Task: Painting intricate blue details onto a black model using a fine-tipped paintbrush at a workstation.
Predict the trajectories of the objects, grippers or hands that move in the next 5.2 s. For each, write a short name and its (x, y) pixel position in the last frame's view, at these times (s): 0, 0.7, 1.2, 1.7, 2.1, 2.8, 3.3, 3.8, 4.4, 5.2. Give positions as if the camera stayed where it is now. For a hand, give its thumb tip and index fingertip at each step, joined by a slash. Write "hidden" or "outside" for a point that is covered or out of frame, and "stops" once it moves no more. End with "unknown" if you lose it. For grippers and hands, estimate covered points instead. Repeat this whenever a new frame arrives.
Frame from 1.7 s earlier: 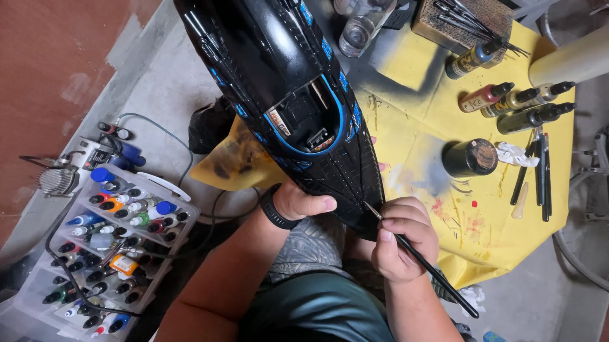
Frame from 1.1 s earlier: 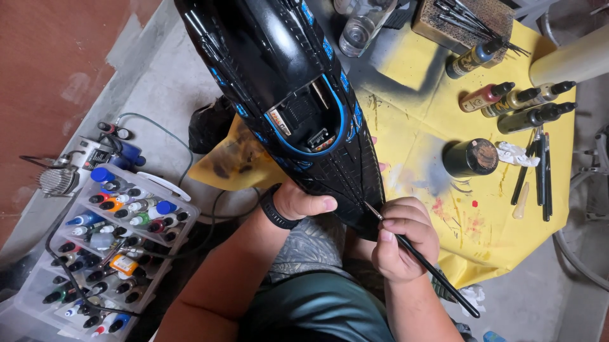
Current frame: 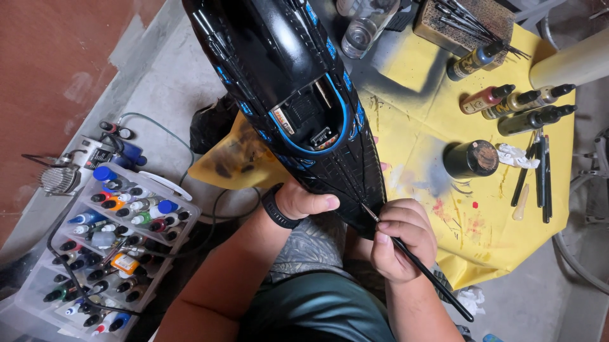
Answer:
black model boat with blue details: (299, 99) (299, 100) (300, 100) (300, 99) (299, 99) (299, 99) (299, 98) (291, 105) (312, 100) (315, 92)
fine-tipped black paintbrush: (418, 262) (420, 262) (412, 258) (411, 258) (413, 258) (415, 256) (444, 258) (520, 216) (523, 231) (439, 253)
left hand: (338, 199)/(351, 153) (339, 198)/(350, 149) (338, 199)/(350, 154) (338, 198)/(347, 153) (340, 199)/(352, 153) (338, 199)/(350, 151) (355, 207)/(373, 145) (350, 211)/(345, 157) (344, 199)/(347, 162) (344, 196)/(365, 147)
right hand: (381, 231)/(384, 228) (384, 232)/(386, 228) (379, 229)/(382, 225) (377, 228)/(379, 224) (379, 229)/(381, 225) (382, 226)/(384, 222) (411, 231)/(414, 226) (497, 187)/(500, 185) (493, 199)/(499, 198) (403, 224)/(402, 217)

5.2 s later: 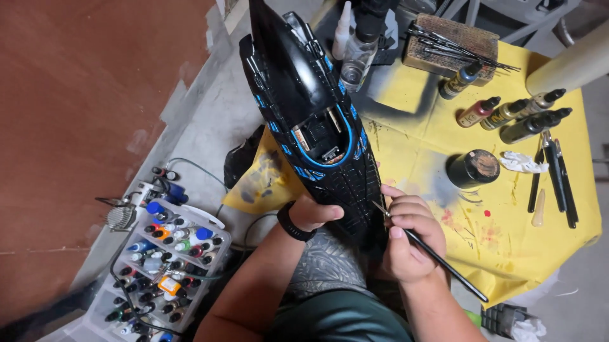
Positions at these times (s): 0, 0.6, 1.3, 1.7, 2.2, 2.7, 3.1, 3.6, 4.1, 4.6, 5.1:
fine-tipped black paintbrush: (430, 252) (409, 258) (406, 256) (407, 257) (407, 257) (404, 259) (402, 260) (404, 259) (401, 257) stops
left hand: (346, 209)/(361, 165) (344, 215)/(356, 178) stops
right hand: (395, 228)/(395, 222) (378, 230)/(380, 226) (375, 230)/(378, 224) (376, 229)/(378, 225) (376, 229)/(378, 225) (373, 232)/(374, 228) (371, 231)/(373, 227) stops

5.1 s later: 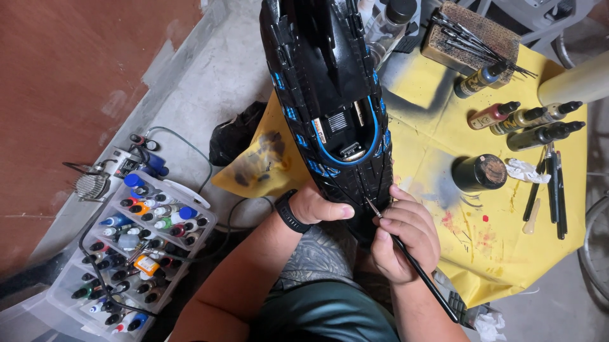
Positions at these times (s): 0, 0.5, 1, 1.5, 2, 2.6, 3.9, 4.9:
fine-tipped black paintbrush: (412, 260) (416, 258) (416, 258) (425, 257) (418, 254) (418, 255) (411, 256) (446, 260)
right hand: (382, 230)/(384, 225) (387, 228)/(390, 220) (386, 228)/(390, 221) (395, 228)/(395, 221) (389, 225)/(390, 218) (389, 225)/(390, 218) (381, 227)/(383, 221) (417, 236)/(414, 226)

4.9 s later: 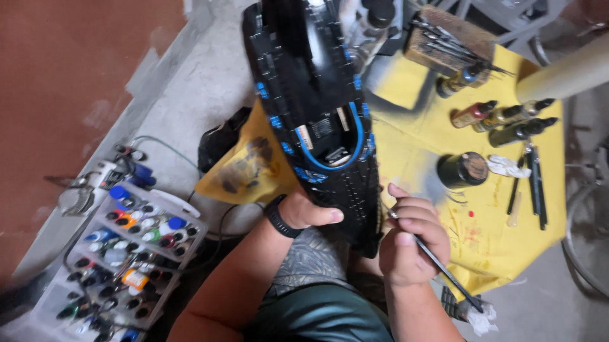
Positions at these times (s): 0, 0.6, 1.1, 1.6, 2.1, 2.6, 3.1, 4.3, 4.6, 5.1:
black model boat with blue details: (320, 118) (316, 131) (323, 128) (324, 121) stops
fine-tipped black paintbrush: (433, 257) (510, 209) (519, 246) (434, 249) (408, 257) (402, 256) (400, 257) (408, 253) (408, 253) (404, 247)
right hand: (404, 235)/(401, 225) (484, 190)/(484, 186) (483, 209)/(488, 209) (398, 221)/(403, 220) (375, 226)/(379, 223) (370, 224)/(376, 221) (370, 223)/(375, 220) (374, 220)/(379, 217) (376, 221)/(381, 217) (372, 216)/(378, 212)

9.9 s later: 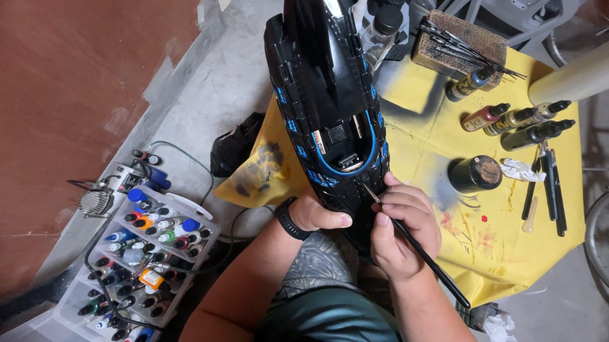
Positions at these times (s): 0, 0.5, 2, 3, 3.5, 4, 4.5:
black model boat with blue details: (333, 125) (336, 128) (327, 126) (67, 48) outside outside (82, 90)
fine-tipped black paintbrush: (417, 246) (421, 260) (455, 272) hidden hidden (426, 191) (465, 256)
left hand: (359, 221)/(369, 180) (357, 221)/(363, 179) (351, 216)/(357, 171) (146, 115)/(169, 62) (115, 110)/(77, 80) (137, 199)/(64, 97) (237, 211)/(226, 117)
right hand: (379, 212)/(384, 209) (384, 229)/(389, 224) (418, 236)/(420, 232) unknown

